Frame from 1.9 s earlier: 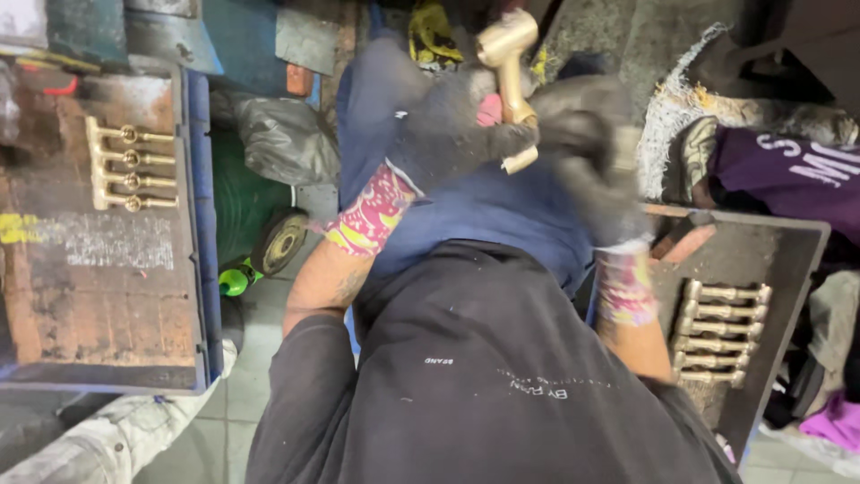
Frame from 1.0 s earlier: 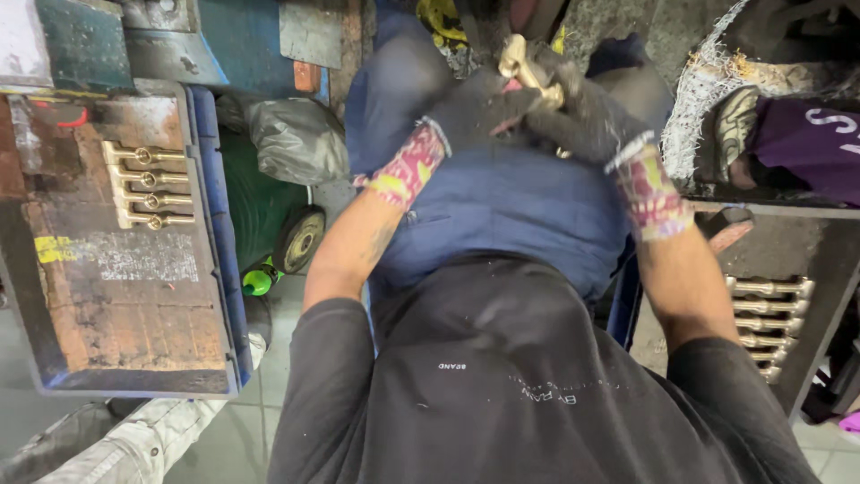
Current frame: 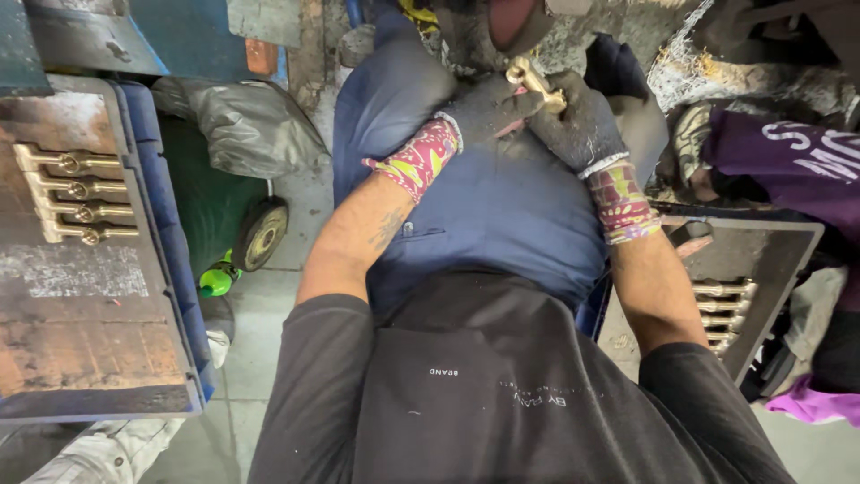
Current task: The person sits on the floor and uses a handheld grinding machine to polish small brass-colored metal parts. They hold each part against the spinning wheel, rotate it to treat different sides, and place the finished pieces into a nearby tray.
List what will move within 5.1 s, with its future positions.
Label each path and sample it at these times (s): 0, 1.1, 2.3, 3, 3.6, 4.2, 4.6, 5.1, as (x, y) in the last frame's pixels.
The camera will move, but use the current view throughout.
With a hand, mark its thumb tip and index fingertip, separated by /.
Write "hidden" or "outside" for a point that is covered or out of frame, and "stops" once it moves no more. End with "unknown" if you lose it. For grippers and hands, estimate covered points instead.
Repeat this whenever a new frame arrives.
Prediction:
brass double-ended metal part: (548, 97) (538, 92) (532, 72) (660, 272) (541, 115) (518, 112) (515, 112) (549, 145)
left hand: (537, 103)/(522, 113) (530, 95)/(518, 99) (525, 85)/(512, 81) (616, 251)/(630, 203) (553, 130)/(537, 106) (536, 103)/(522, 88) (530, 106)/(515, 96) (550, 170)/(542, 131)
right hand: (534, 103)/(545, 88) (521, 105)/(538, 94) (513, 90)/(529, 76) (618, 285)/(668, 224) (526, 133)/(546, 110) (503, 121)/(509, 104) (504, 123)/(507, 110) (537, 162)/(570, 117)

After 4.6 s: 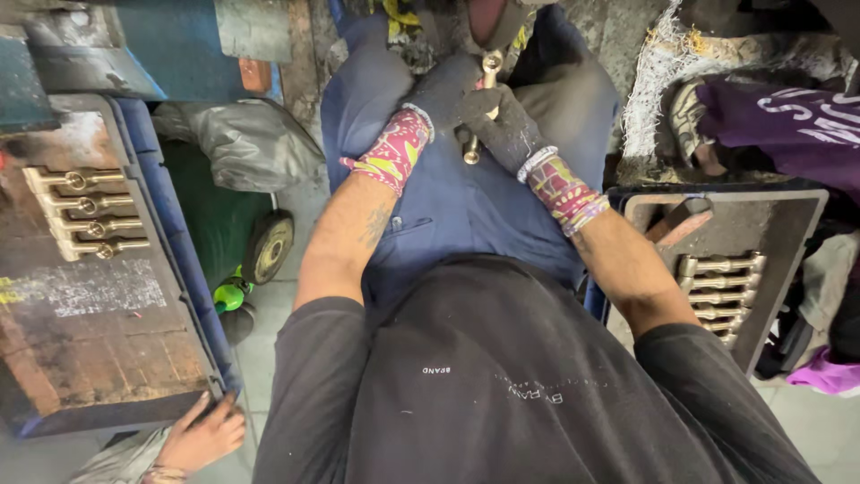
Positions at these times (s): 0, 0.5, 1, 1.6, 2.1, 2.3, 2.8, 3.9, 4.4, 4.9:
brass double-ended metal part: (482, 108) (510, 136) (501, 130) (449, 96) (458, 90) (455, 91) (453, 89) (469, 121) (511, 190) (465, 91)
left hand: (496, 100)/(481, 92) (509, 160)/(497, 123) (480, 168)/(490, 114) (441, 110)/(442, 96) (448, 104)/(454, 84) (446, 107)/(448, 86) (446, 105)/(450, 82) (454, 139)/(456, 117) (482, 209)/(491, 188) (459, 98)/(456, 89)
right hand: (472, 119)/(475, 106) (505, 154)/(532, 107) (496, 151)/(517, 95) (454, 109)/(457, 101) (457, 100)/(462, 83) (454, 102)/(458, 93) (451, 100)/(463, 95) (471, 126)/(486, 91) (526, 183)/(540, 161) (465, 101)/(470, 85)

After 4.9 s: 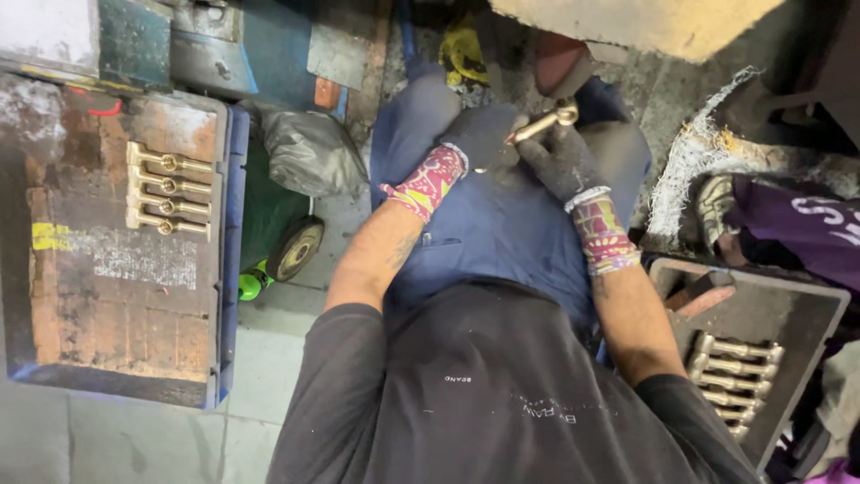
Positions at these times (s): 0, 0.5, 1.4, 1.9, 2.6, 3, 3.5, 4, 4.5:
brass double-ended metal part: (521, 134) (517, 142) (610, 218) (576, 156) (552, 139) (561, 141) (554, 139) (555, 139) (565, 141)
left hand: (513, 140)/(512, 132) (516, 165)/(516, 139) (588, 230)/(579, 195) (565, 166)/(563, 144) (547, 140)/(528, 155) (558, 143)/(552, 145) (551, 139)/(544, 146) (554, 141)/(537, 146) (562, 144)/(547, 150)
right hand: (521, 142)/(527, 130) (521, 155)/(524, 150) (583, 240)/(575, 224) (570, 188)/(578, 144) (535, 155)/(549, 145) (537, 155)/(559, 149) (534, 156)/(538, 140) (538, 156)/(563, 148) (544, 156)/(558, 143)

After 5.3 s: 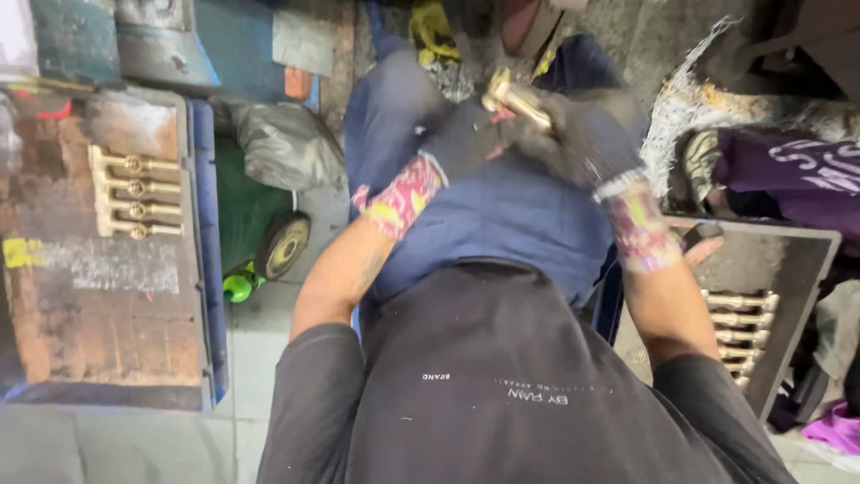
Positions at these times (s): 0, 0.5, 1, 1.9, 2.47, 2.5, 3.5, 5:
brass double-ended metal part: (537, 117) (626, 208) (581, 189) (501, 116) (545, 160) (547, 167) (488, 102) (489, 93)
left hand: (512, 115)/(521, 108) (547, 176)/(577, 196) (555, 228)/(562, 198) (513, 113)/(499, 96) (532, 180)/(542, 126) (530, 182)/(537, 124) (491, 90)/(475, 99) (491, 82)/(480, 85)
right hand: (518, 130)/(525, 103) (586, 230)/(622, 163) (571, 178)/(571, 149) (490, 124)/(480, 127) (539, 156)/(558, 126) (541, 160)/(561, 128) (480, 113)/(488, 103) (478, 106)/(488, 105)

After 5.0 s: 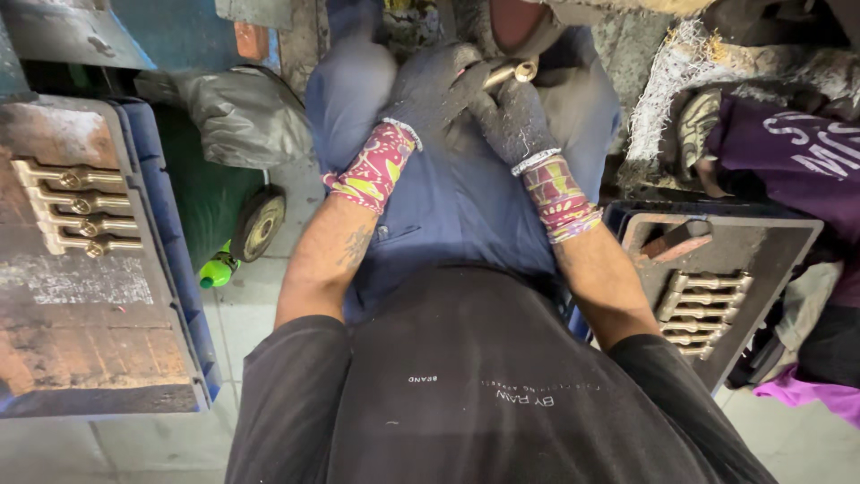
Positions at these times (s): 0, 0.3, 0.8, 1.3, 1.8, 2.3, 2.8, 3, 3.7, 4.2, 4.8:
brass double-ended metal part: (484, 82) (480, 84) (492, 111) (539, 229) (513, 105) (498, 92) (486, 96) (505, 116) (559, 237) (563, 244) (483, 135)
left hand: (486, 74)/(473, 73) (479, 74)/(467, 76) (498, 132)/(486, 100) (566, 313)/(566, 262) (521, 112)/(508, 95) (505, 79)/(484, 86) (490, 83)/(475, 92) (499, 117)/(486, 105) (535, 243)/(540, 202) (555, 243)/(555, 197) (474, 130)/(486, 108)
right hand: (471, 97)/(483, 93) (466, 96)/(476, 91) (489, 123)/(502, 96) (545, 207)/(587, 193) (500, 120)/(514, 108) (484, 102)/(490, 91) (477, 105)/(480, 96) (482, 124)/(499, 99) (568, 234)/(577, 202) (569, 273)/(570, 219) (462, 158)/(467, 155)

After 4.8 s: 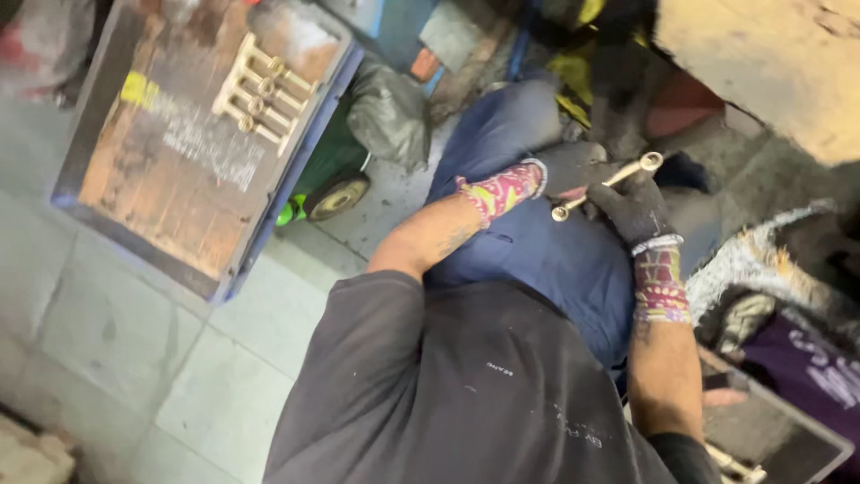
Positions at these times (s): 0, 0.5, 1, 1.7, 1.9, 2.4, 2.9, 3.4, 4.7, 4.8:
brass double-ended metal part: (606, 184) (597, 177) (633, 213) (552, 135) (518, 150) (578, 131) (609, 133) (601, 137) (639, 176) (692, 199)
reddish-brown polishing compound bar: (722, 393) (722, 393) (722, 393) (722, 393) (735, 361) (758, 271) (664, 177) (691, 191) (807, 388) (820, 410)
left hand: (592, 181)/(611, 168) (603, 168)/(593, 171) (606, 249)/(607, 238) (573, 149)/(569, 150) (556, 146)/(551, 150) (590, 155)/(584, 160) (606, 132)/(599, 139) (597, 137)/(591, 140) (658, 191)/(649, 180) (696, 229)/(686, 206)
right hand: (590, 190)/(591, 191) (587, 178)/(607, 179) (626, 227)/(638, 210) (684, 307)/(719, 281) (712, 304)/(736, 284) (773, 292)/(797, 278) (694, 169)/(672, 175) (707, 183)/(693, 183) (737, 288)/(760, 275) (723, 280)/(744, 266)

